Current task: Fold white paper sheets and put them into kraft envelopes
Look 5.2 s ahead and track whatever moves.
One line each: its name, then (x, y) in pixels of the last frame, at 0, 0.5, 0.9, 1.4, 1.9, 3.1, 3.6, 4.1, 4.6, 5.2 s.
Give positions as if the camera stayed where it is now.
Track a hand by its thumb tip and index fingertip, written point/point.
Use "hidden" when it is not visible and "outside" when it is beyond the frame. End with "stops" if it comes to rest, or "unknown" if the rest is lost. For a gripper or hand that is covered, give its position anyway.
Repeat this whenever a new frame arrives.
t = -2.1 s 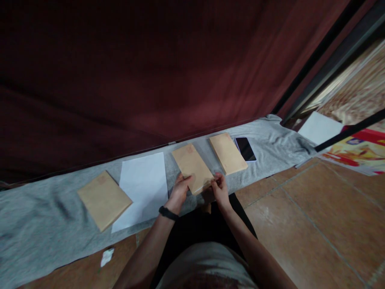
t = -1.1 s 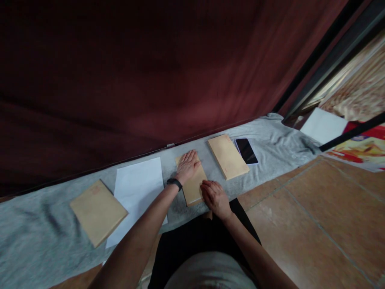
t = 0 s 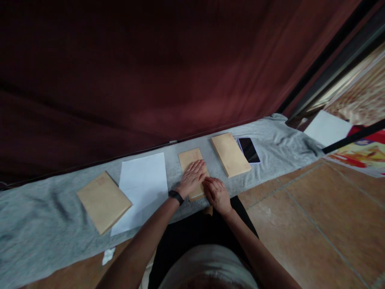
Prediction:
left hand: (204, 175)/(206, 164) (205, 182)/(207, 171) (207, 195)/(207, 180) (206, 207)/(206, 189) (202, 184)/(201, 171) (206, 179)/(206, 167) (208, 192)/(208, 177) (202, 199)/(204, 188) (196, 199)/(201, 193) (195, 198)/(198, 195)
right hand: (206, 189)/(202, 183) (207, 190)/(202, 184) (206, 192)/(202, 184) (208, 193)/(203, 185) (210, 197)/(204, 188) (211, 197)/(204, 188) (211, 198)/(205, 189) (211, 197)/(205, 188) (210, 195)/(205, 189) (209, 191)/(206, 189)

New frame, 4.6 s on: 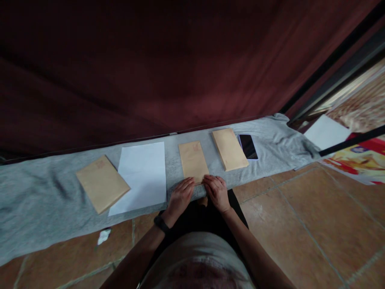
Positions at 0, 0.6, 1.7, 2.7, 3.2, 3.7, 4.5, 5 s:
left hand: (193, 189)/(197, 184) (191, 188)/(194, 185) (189, 184)/(191, 186) (190, 186)/(192, 186) (205, 194)/(206, 180) (203, 192)/(203, 177) (199, 159)/(198, 149) (201, 156)/(201, 147)

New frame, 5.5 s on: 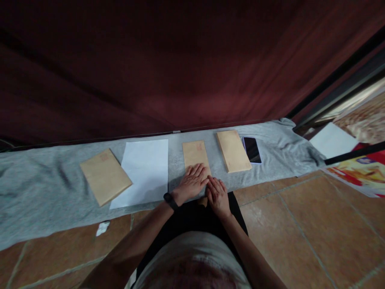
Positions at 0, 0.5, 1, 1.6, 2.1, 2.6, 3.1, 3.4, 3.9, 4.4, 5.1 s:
kraft envelope: (197, 161) (197, 161) (197, 162) (197, 162) (196, 162) (195, 156) (186, 168) (194, 162) stops
left hand: (207, 180)/(207, 170) (205, 197)/(206, 180) (201, 196)/(205, 181) (198, 198)/(198, 181) (198, 196)/(196, 179) (199, 190)/(198, 174) (176, 172)/(185, 172) (188, 171)/(186, 166) (191, 163)/(190, 152) (202, 159)/(203, 150) (206, 192)/(210, 180)
right hand: (209, 190)/(205, 180) (208, 190)/(205, 179) (201, 196)/(199, 182) (208, 193)/(205, 181) (210, 180)/(211, 177) (203, 174)/(201, 177) (193, 192)/(185, 186) (194, 191)/(187, 184) (195, 194)/(193, 181) (204, 190)/(198, 183) (214, 181)/(211, 174)

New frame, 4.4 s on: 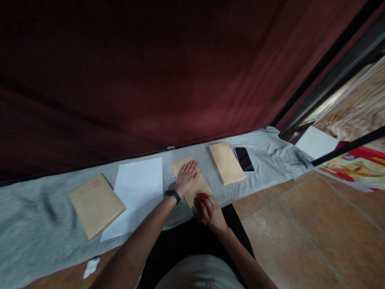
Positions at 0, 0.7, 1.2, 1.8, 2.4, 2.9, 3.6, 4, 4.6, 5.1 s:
kraft envelope: (192, 181) (191, 180) (191, 177) (225, 161) stops
white paper sheet: (137, 196) (137, 196) (137, 196) (137, 196) (137, 196) (134, 195) (188, 182) stops
left hand: (198, 174)/(197, 164) (204, 208)/(207, 194) (201, 219)/(203, 202) (198, 216)/(200, 201) (165, 214)/(156, 199) (152, 226)/(157, 210) (209, 210)/(211, 199) (197, 214)/(195, 199) (195, 190)/(197, 178) (177, 176)/(173, 166)
right hand: (202, 206)/(196, 200) (211, 195)/(207, 188) (208, 191)/(209, 190) (244, 170)/(245, 172) (243, 173)/(244, 174) (234, 187)/(233, 181) (208, 189)/(207, 186) (208, 186)/(206, 184) (198, 195)/(195, 183) (201, 196)/(202, 183)

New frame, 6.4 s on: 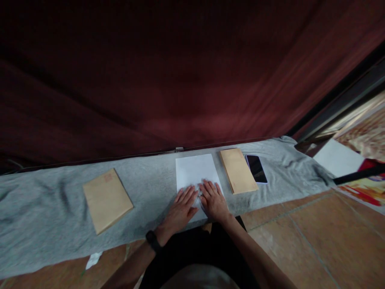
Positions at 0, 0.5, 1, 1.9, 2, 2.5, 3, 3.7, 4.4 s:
white paper sheet: (197, 184) (198, 184) (195, 195) (191, 181) stops
left hand: (196, 208)/(198, 193) (184, 217)/(192, 207) (178, 224)/(184, 221) (172, 188)/(172, 194) (172, 185)/(172, 191) (172, 180)/(171, 184) (172, 179)/(170, 183) (173, 180)/(170, 181) (192, 181)/(191, 171)
right hand: (202, 197)/(200, 184) (214, 213)/(212, 197) (226, 215)/(215, 211) (211, 183)/(212, 183) (211, 182)/(212, 182) (210, 177)/(212, 179) (209, 175)/(212, 176) (194, 181)/(194, 170) (194, 182)/(193, 172)

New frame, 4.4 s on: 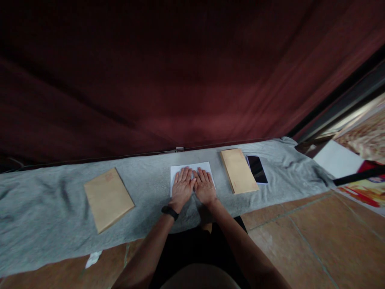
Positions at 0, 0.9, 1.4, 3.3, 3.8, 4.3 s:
white paper sheet: (192, 179) (192, 178) (192, 178) (205, 171) (193, 183) (194, 186)
left hand: (194, 180)/(192, 170) (184, 181)/(183, 170) (180, 180)/(174, 171) (209, 189)/(198, 172) unknown
right hand: (195, 182)/(194, 172) (186, 177)/(187, 168) (202, 174)/(205, 164) (210, 175)/(207, 176) (203, 188)/(198, 183) (200, 185)/(195, 177)

